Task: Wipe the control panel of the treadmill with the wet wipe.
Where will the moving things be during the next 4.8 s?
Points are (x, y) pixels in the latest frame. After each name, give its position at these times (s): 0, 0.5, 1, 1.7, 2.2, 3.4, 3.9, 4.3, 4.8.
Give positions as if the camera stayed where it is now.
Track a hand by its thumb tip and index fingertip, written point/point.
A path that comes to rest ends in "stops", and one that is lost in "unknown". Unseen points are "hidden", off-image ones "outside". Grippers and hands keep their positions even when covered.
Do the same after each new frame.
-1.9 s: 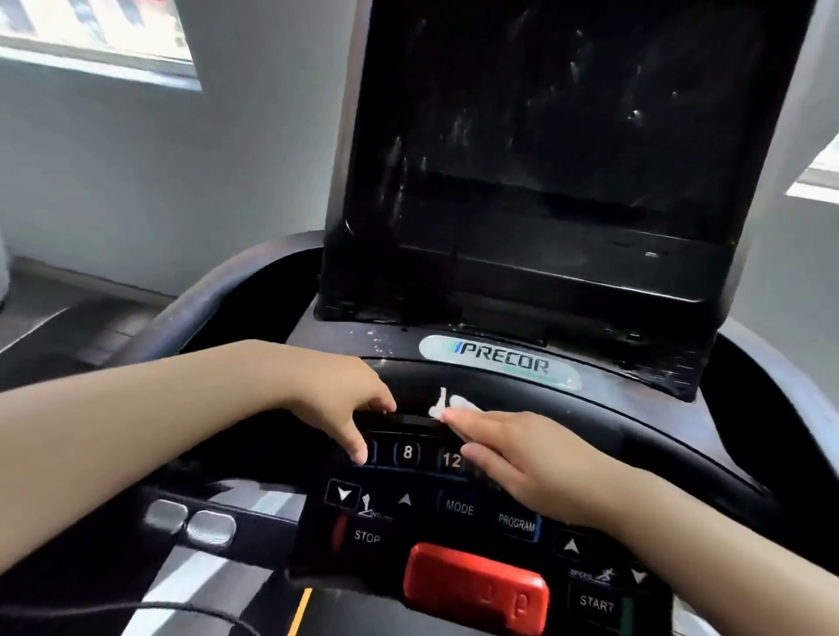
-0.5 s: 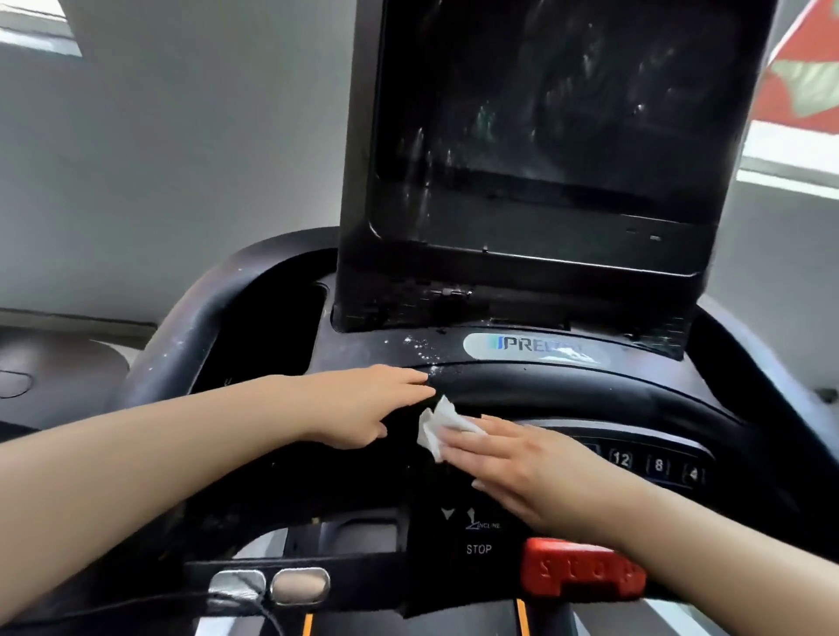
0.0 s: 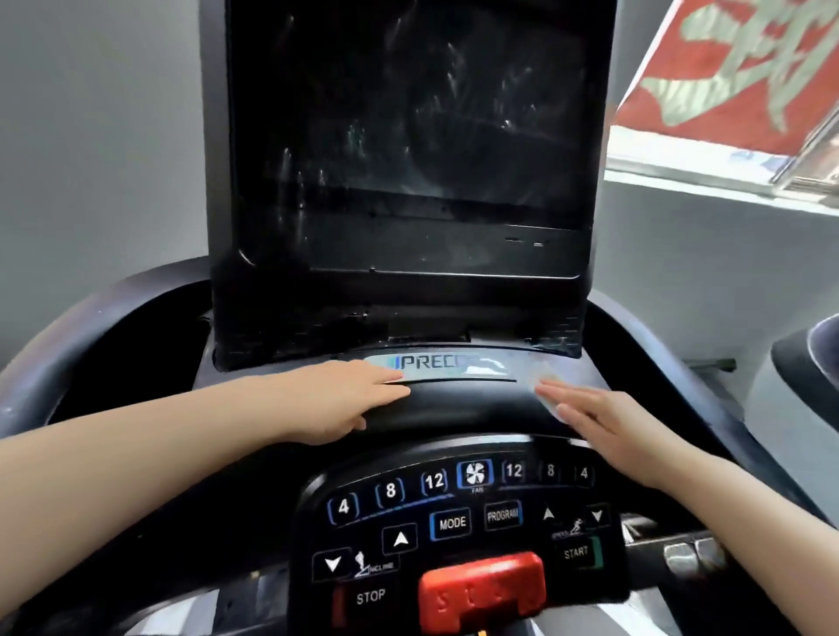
white wet wipe: (545, 393) (559, 370) (547, 332) (480, 317) (465, 311) (519, 334) (497, 349) (509, 396) (499, 405)
left hand: (371, 416)/(416, 379) (388, 422)/(457, 374) (386, 416)/(457, 369) (383, 415)/(457, 368) stops
right hand: (551, 409)/(527, 381) (567, 393)/(536, 350) (570, 363)/(530, 321) (499, 353)/(468, 314) (474, 349)/(444, 309) (537, 382)/(506, 340) (512, 396)/(488, 357) (546, 422)/(506, 401) (532, 411)/(495, 410)

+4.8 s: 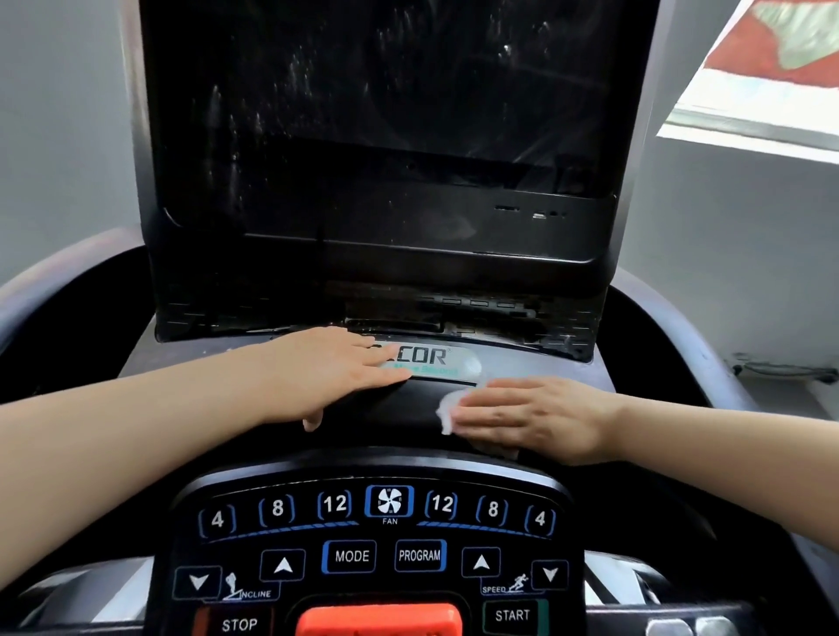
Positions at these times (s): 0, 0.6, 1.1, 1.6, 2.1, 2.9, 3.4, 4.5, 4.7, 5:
white wet wipe: (459, 413) (412, 425) (308, 426) (316, 398) (342, 370) (347, 337) (351, 333) (294, 331) (282, 321) (240, 324)
left hand: (306, 411)/(410, 363) (313, 412)/(401, 352) (283, 441)/(330, 347) (170, 461)/(271, 360) (169, 453)/(279, 362) (171, 455)/(278, 363) (169, 456)/(278, 366) (171, 454)/(261, 333) (175, 449)/(199, 312) (180, 445)/(156, 311)
right hand: (498, 426)/(454, 418) (460, 430)/(424, 432) (369, 425)/(324, 428) (358, 420)/(313, 397) (350, 396)/(340, 346) (334, 351)/(336, 312) (350, 343)/(351, 319) (289, 362)/(286, 313) (262, 357)/(277, 303) (233, 359)/(232, 309)

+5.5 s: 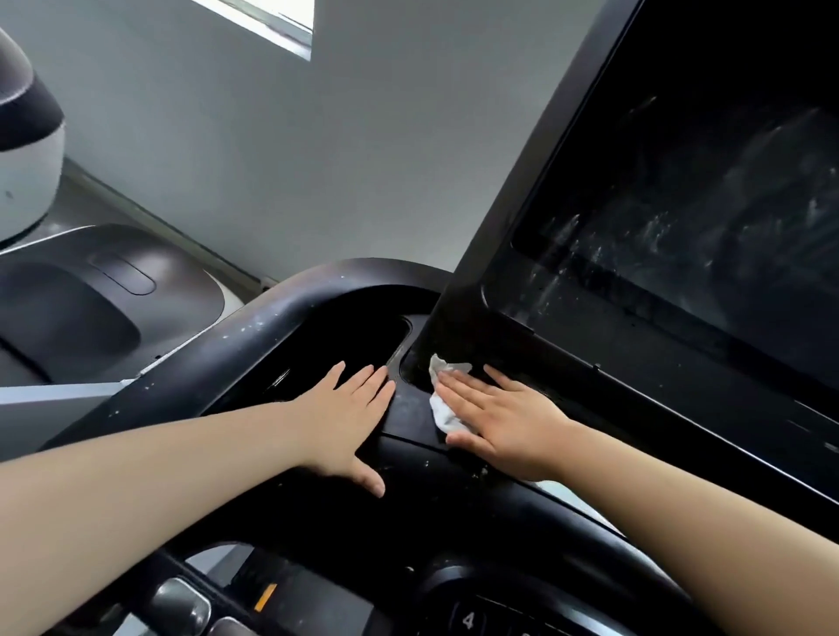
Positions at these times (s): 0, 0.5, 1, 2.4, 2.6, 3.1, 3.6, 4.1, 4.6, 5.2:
white wet wipe: (447, 393) (466, 418) (505, 445) (473, 464) (437, 457) (384, 424) (376, 429) (355, 429) (347, 451) (339, 480)
left hand: (388, 485)/(394, 372) (324, 498)/(378, 379) (323, 500)/(402, 389) (324, 505)/(408, 406) (323, 505)/(400, 394) (379, 385)/(403, 371) (370, 408)/(401, 392) (333, 421)/(379, 432) (303, 468)/(363, 457) (295, 496)/(354, 498)
right hand: (452, 432)/(430, 373) (471, 455)/(449, 394) (509, 466)/(490, 418) (479, 507)/(459, 446) (450, 491)/(425, 434) (379, 444)/(373, 403) (383, 453)/(374, 416) (482, 474)/(482, 434) (488, 479)/(483, 438) (564, 526)/(555, 484)

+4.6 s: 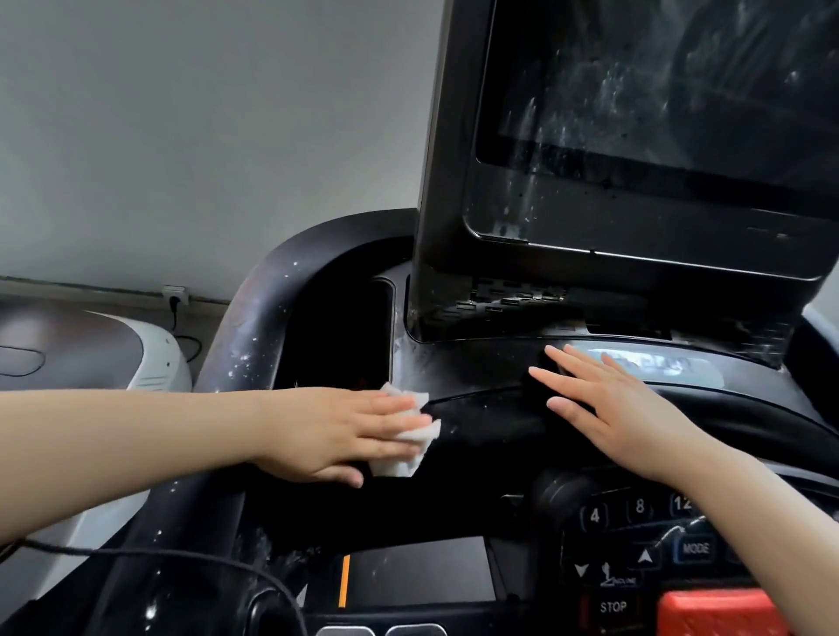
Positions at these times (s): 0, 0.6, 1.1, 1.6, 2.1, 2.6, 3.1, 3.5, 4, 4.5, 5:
white wet wipe: (404, 433) (413, 462) (481, 435) (512, 421) (557, 424) (630, 387) (522, 406) (510, 445) (525, 459) (473, 367) (544, 329)
left hand: (374, 470)/(420, 430) (385, 498)/(433, 468) (448, 466)/(485, 450) (480, 450)/(518, 442) (530, 446)/(556, 441) (615, 399)/(653, 384) (490, 438)/(543, 421) (471, 486)/(504, 470) (479, 500)/(490, 458) (450, 412)/(491, 350) (542, 346)/(564, 313)
right hand: (556, 397)/(521, 360) (624, 401)/(596, 369) (661, 420)/(633, 385) (664, 410)/(647, 378) (662, 402)/(645, 379) (665, 398)/(643, 383) (673, 405)/(645, 385) (670, 403)/(643, 382) (667, 404)/(642, 381) (654, 381)/(649, 403) (631, 353)/(627, 384)

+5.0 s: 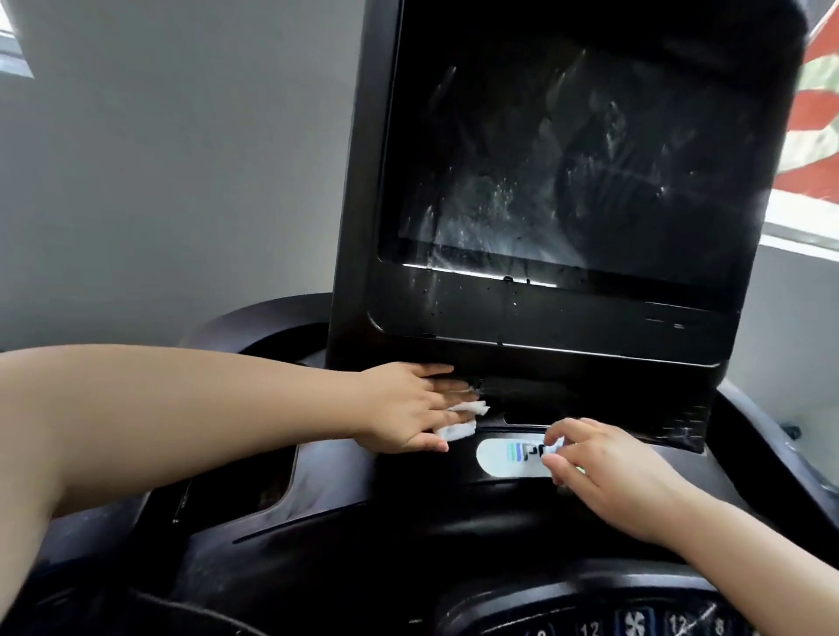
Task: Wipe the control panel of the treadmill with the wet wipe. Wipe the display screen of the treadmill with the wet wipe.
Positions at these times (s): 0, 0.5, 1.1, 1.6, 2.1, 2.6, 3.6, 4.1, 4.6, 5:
white wet wipe: (459, 420) (368, 426) (369, 325) (376, 118) outside outside outside outside outside outside
left hand: (454, 440)/(481, 401) (357, 451)/(379, 399) (373, 363)/(366, 294) (391, 154)/(372, 83) outside outside outside outside outside (349, 107)/outside
right hand: (533, 452)/(542, 479) (522, 426)/(555, 479) (483, 387)/(493, 411) (438, 213)/(447, 251) outside outside outside outside outside outside

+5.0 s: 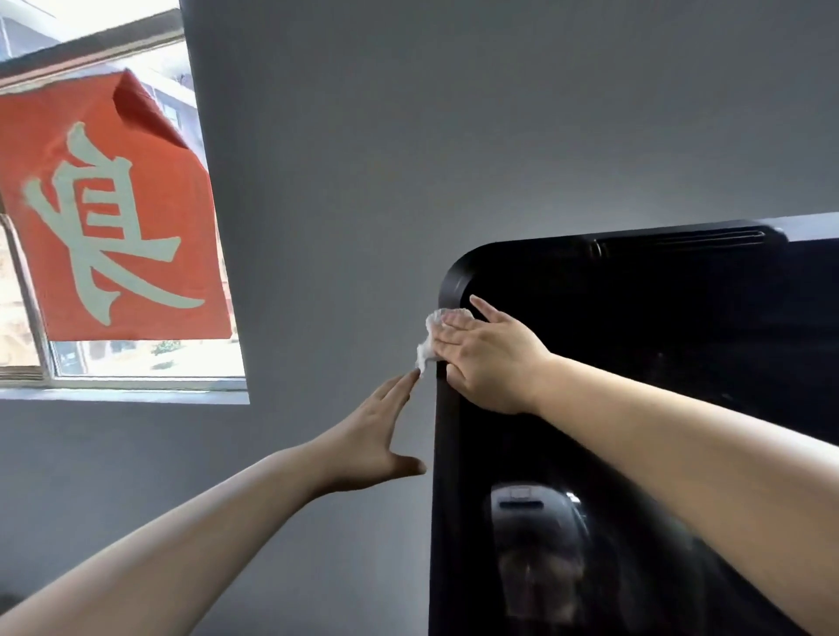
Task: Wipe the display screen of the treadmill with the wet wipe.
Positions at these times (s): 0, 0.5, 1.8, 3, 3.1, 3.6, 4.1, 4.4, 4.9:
white wet wipe: (442, 336) outside outside outside outside outside outside outside outside
left hand: (429, 463)/(417, 362) (416, 630)/(444, 523) (385, 601)/(442, 519) (487, 611)/(504, 513) (487, 619)/(513, 507) (477, 564)/(498, 472) outside/(508, 553) outside outside
right hand: (441, 357)/(424, 319) outside outside outside/(505, 633) outside outside/(550, 624) outside outside outside

